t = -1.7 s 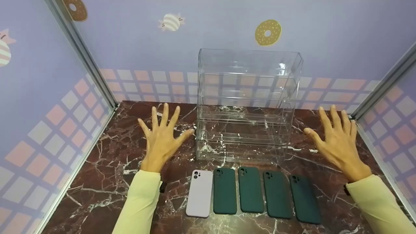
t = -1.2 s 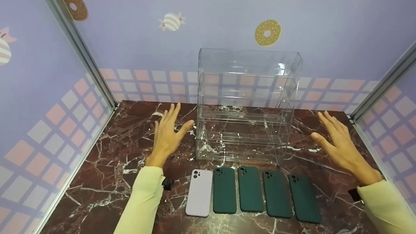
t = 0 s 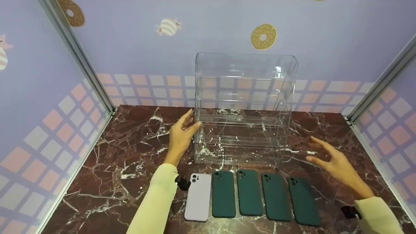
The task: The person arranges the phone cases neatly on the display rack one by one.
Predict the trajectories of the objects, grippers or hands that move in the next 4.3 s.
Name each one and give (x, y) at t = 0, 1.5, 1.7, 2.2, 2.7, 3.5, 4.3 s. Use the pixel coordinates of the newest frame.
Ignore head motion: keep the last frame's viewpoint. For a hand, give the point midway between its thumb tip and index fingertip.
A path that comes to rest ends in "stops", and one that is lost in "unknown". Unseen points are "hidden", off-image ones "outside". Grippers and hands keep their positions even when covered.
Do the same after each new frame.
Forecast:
dark green phone case: (304, 201) (304, 201) (304, 201) (304, 201) (303, 200) (304, 186) (289, 153)
left hand: (194, 114) (196, 122) stops
right hand: (306, 145) (299, 169) (299, 173) (297, 181) (298, 180) (301, 163) (298, 139)

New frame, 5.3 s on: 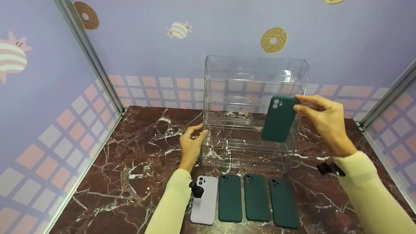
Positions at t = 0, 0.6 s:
dark green phone case: (280, 119) (273, 81)
right hand: (294, 101) (288, 60)

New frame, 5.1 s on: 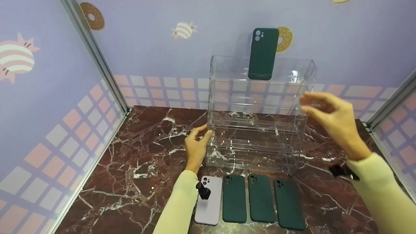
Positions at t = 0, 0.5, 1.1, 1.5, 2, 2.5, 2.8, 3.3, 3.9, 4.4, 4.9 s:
dark green phone case: (289, 205) (289, 205) (289, 205) (289, 205) (289, 205) (289, 204) (288, 204) (288, 204) (289, 199) (285, 181) (282, 155)
right hand: (300, 100) (304, 149) (302, 173) (296, 178) (290, 180) (286, 183) (286, 183) (287, 183) (291, 175) (293, 164) (296, 140)

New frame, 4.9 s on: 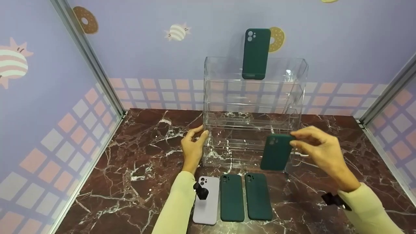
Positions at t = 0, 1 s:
dark green phone case: (277, 153) (268, 95)
right hand: (290, 138) (281, 76)

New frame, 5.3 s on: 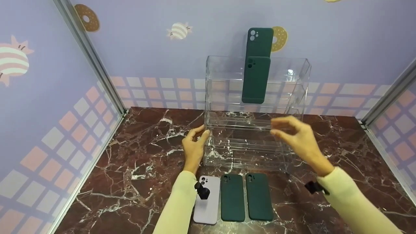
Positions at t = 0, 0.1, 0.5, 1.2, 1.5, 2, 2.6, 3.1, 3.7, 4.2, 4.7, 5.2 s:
dark green phone case: (259, 196) (259, 196) (259, 196) (259, 196) (259, 197) (260, 201) (260, 202) (260, 202) (264, 195) (264, 172) (265, 140) (265, 114)
right hand: (269, 125) (267, 133) (262, 158) (259, 174) (259, 176) (259, 180) (260, 181) (260, 180) (266, 171) (270, 153) (276, 123) (278, 98)

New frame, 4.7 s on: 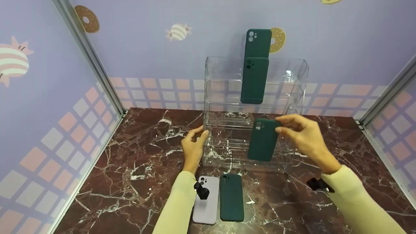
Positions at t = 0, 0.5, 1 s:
dark green phone case: (263, 140) (264, 115) (260, 102)
right hand: (274, 124) (276, 98) (270, 84)

